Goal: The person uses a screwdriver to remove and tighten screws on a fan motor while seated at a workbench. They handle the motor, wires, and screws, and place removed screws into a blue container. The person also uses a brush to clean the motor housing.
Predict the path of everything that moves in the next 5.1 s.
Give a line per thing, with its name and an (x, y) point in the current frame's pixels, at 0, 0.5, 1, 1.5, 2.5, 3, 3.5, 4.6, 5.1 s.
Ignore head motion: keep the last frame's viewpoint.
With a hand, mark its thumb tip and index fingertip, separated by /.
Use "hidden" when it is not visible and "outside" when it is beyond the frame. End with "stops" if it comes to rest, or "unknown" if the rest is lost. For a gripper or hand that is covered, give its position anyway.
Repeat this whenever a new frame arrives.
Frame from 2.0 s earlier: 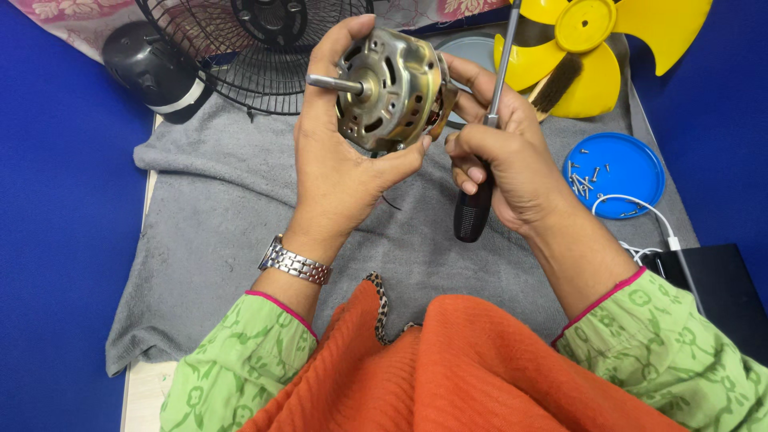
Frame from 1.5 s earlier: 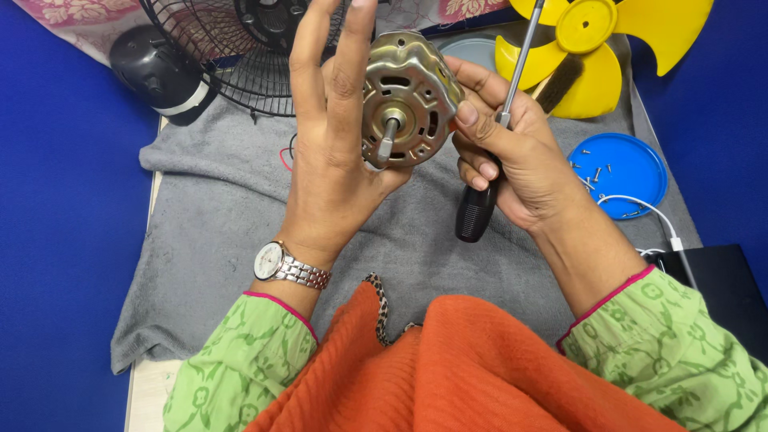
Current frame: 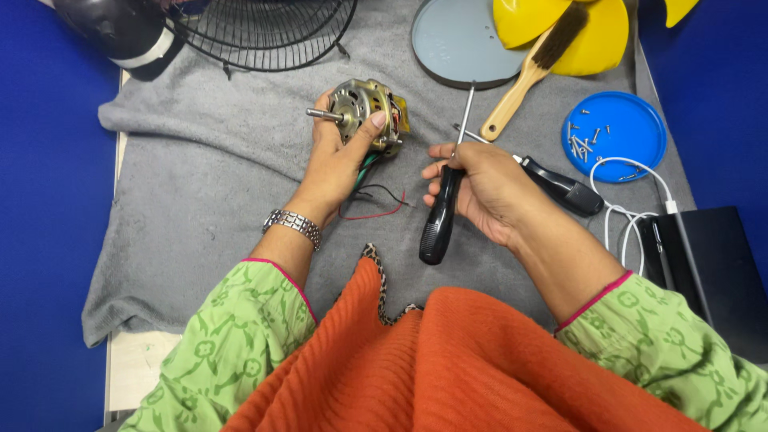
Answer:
metal fan motor with wires: (365, 115) (367, 118) (375, 120) (387, 130) (376, 152) (371, 161) (381, 131) stops
black-handled screwdriver: (451, 175) (427, 210) (432, 212) (439, 219) (431, 208) (424, 217) (446, 196) (436, 208) (434, 205)
left hand: (379, 117)/(349, 88) (373, 118)/(343, 92) (400, 125)/(345, 106) (421, 148)/(353, 102) (371, 144)/(371, 107) (393, 167)/(362, 120) (401, 146)/(383, 93) (395, 141)/(386, 86) (395, 141)/(386, 90)
right hand: (446, 156)/(427, 151) (412, 182)/(407, 150) (413, 189)/(413, 160) (421, 195)/(423, 168) (427, 185)/(407, 191) (417, 196)/(406, 197) (449, 177)/(425, 167) (419, 195)/(419, 161) (418, 192)/(415, 167)

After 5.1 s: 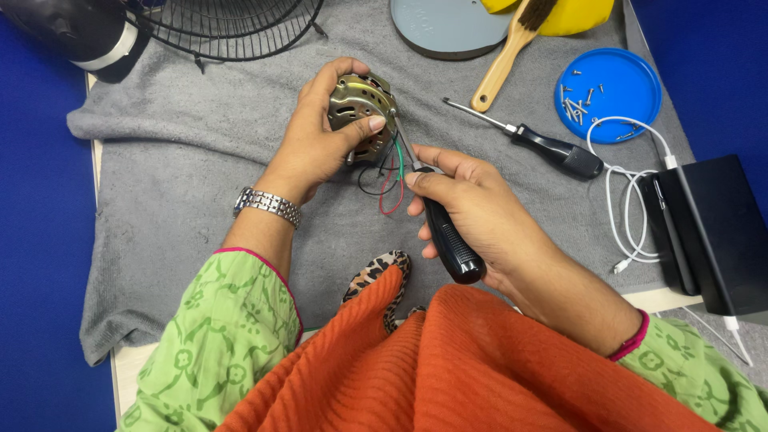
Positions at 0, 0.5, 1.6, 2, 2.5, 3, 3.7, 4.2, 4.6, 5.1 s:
black-handled screwdriver: (427, 190) (424, 189) (420, 182) (423, 182) (428, 175) (435, 181) (417, 172) (419, 176) (432, 177) (429, 171)
right hand: (408, 178)/(403, 150) (425, 176)/(405, 171) (421, 161)/(395, 157) (429, 158)/(397, 155) (425, 154)/(403, 154) (428, 157)/(411, 161) (412, 149)/(403, 147) (411, 170)/(404, 172) (419, 165)/(406, 173) (409, 169)/(410, 167)

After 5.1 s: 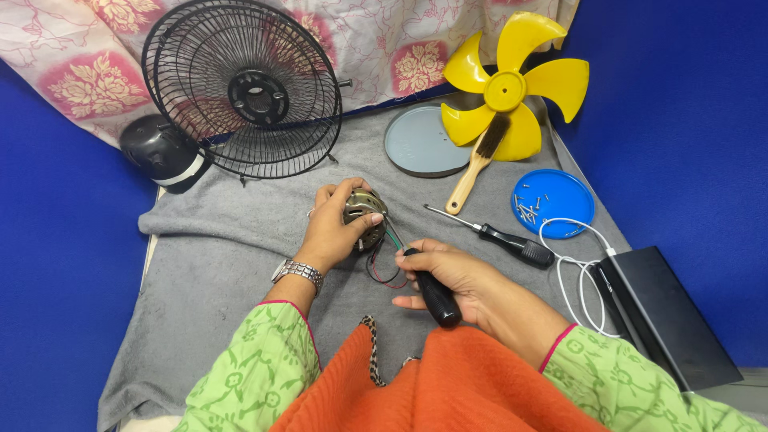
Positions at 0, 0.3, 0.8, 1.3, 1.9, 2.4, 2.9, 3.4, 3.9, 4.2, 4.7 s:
black-handled screwdriver: (415, 262) (416, 257) (415, 265) (401, 263) (410, 257) (414, 256) (410, 261) (398, 264) (409, 261) (395, 263) (411, 262)
right hand: (399, 260)/(400, 259) (415, 245)/(399, 250) (399, 254)/(390, 250) (393, 249)/(392, 259) (404, 236)/(391, 243) (410, 235)/(393, 240) (389, 235)/(386, 240) (393, 245)/(381, 237) (405, 240)/(389, 236) (388, 241)/(381, 247) (405, 241)/(391, 249)

